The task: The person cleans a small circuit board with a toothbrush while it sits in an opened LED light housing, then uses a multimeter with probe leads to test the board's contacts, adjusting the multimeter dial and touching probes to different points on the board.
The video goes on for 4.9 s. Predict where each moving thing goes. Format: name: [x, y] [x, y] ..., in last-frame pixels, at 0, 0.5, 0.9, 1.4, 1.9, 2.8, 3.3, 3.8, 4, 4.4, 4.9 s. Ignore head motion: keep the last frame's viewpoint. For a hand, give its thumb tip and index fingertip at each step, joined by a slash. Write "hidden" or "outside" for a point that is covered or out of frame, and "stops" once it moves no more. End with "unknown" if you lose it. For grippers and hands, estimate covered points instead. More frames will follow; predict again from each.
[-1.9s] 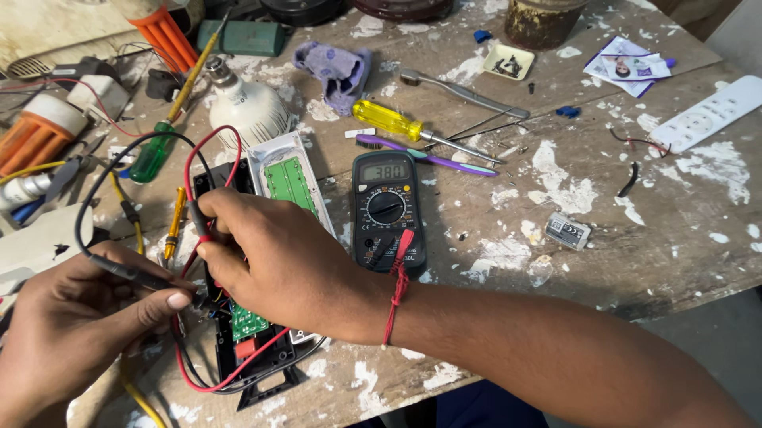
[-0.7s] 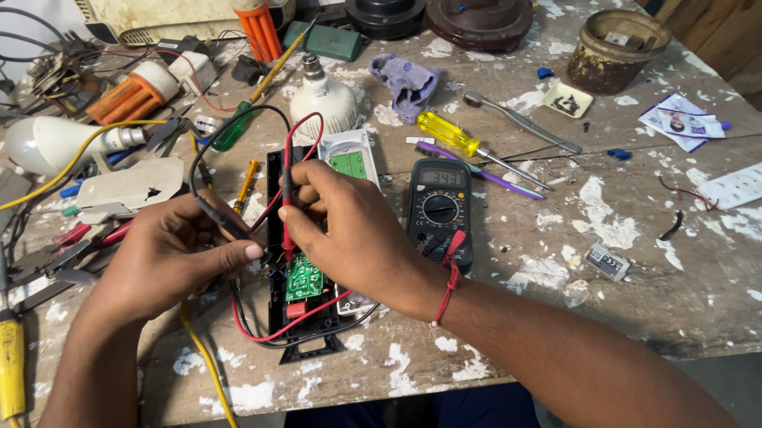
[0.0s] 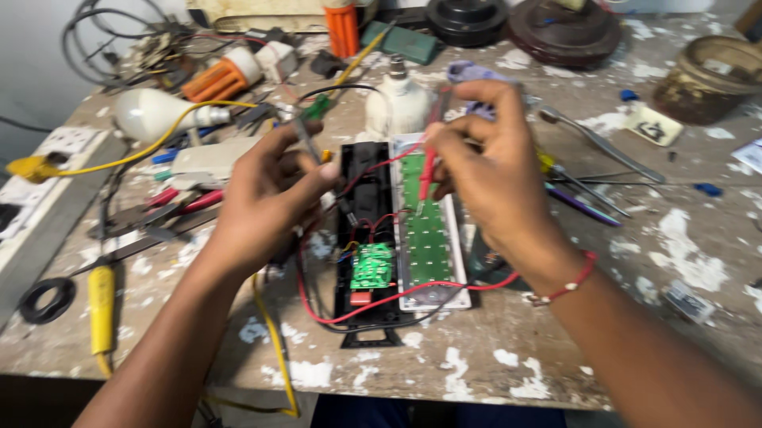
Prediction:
red multimeter probe: [431, 147] [460, 141] [442, 142] [456, 149] [453, 147] [469, 202] [449, 215] [437, 217] [429, 218] stops
black multimeter probe: [321, 170] [381, 143] [386, 151] [389, 157] [387, 147] [394, 200] [390, 213] [386, 214] stops
left hand: [332, 172]/[322, 130] [381, 125]/[355, 95] [384, 149]/[362, 116] [389, 154]/[389, 154] [392, 159]/[398, 153] [400, 216]/[389, 215] [395, 231]/[386, 223] [389, 236]/[376, 227] [384, 237]/[367, 229] stops
right hand: [432, 131]/[454, 100] [458, 127]/[468, 115] [443, 151]/[467, 104] [449, 154]/[455, 120] [445, 154]/[452, 114] [463, 212]/[469, 179] [446, 228]/[454, 193] [433, 233]/[442, 200] [424, 235]/[436, 204] stops

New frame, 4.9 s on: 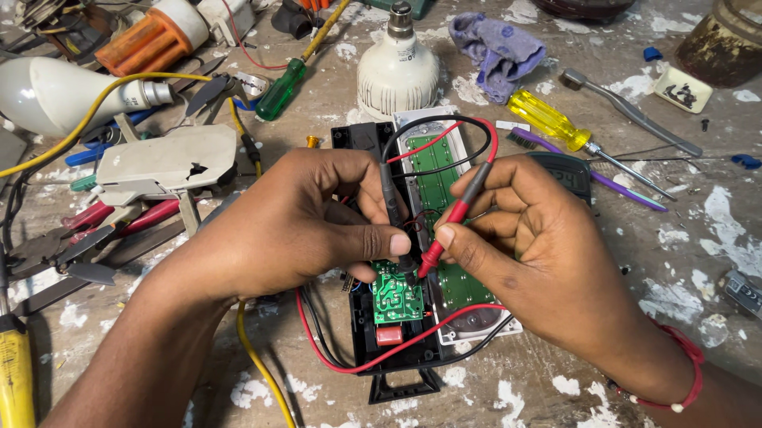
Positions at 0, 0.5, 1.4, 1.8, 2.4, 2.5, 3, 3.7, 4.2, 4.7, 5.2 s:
black multimeter probe: [396, 222] [393, 221] [380, 207] [382, 215] [379, 215] [377, 215] [380, 214] [381, 218] [382, 219] stops
left hand: [403, 246]/[377, 237] [399, 249]/[372, 237] [386, 234]/[356, 222] [389, 244]/[359, 232] [385, 242]/[356, 230] [387, 241]/[358, 231] [388, 241]/[356, 232] [390, 246]/[359, 235] [391, 245]/[359, 234] [391, 245]/[358, 237] [392, 252]/[364, 240]
right hand: [449, 237]/[462, 205] [448, 240]/[460, 203] [458, 236]/[470, 191] [454, 240]/[463, 203] [448, 244]/[462, 208] [449, 244]/[461, 208] [450, 241]/[463, 207] [449, 244]/[461, 210] [449, 243]/[461, 206] [451, 236]/[465, 199] [452, 239]/[462, 199]

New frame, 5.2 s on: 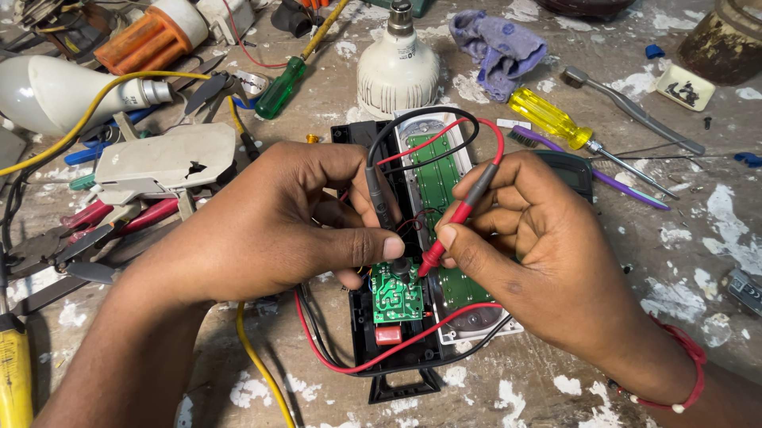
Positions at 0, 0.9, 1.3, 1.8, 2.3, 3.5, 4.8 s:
red multimeter probe: [458, 219] [457, 218] [455, 219] [456, 217] [452, 219] [502, 181] [487, 195]
black multimeter probe: [386, 222] [389, 228] [390, 229] [388, 228] [384, 230] [404, 182] [403, 201]
left hand: [392, 251]/[364, 239] [397, 257]/[369, 244] [397, 257]/[370, 245] [397, 257]/[371, 245] [391, 257]/[366, 245] [420, 206]/[385, 192] [415, 228]/[384, 213]
right hand: [452, 238]/[462, 198] [448, 237]/[461, 198] [448, 238]/[460, 199] [448, 237]/[461, 201] [443, 236]/[458, 203] [503, 191]/[505, 149] [485, 206]/[488, 173]

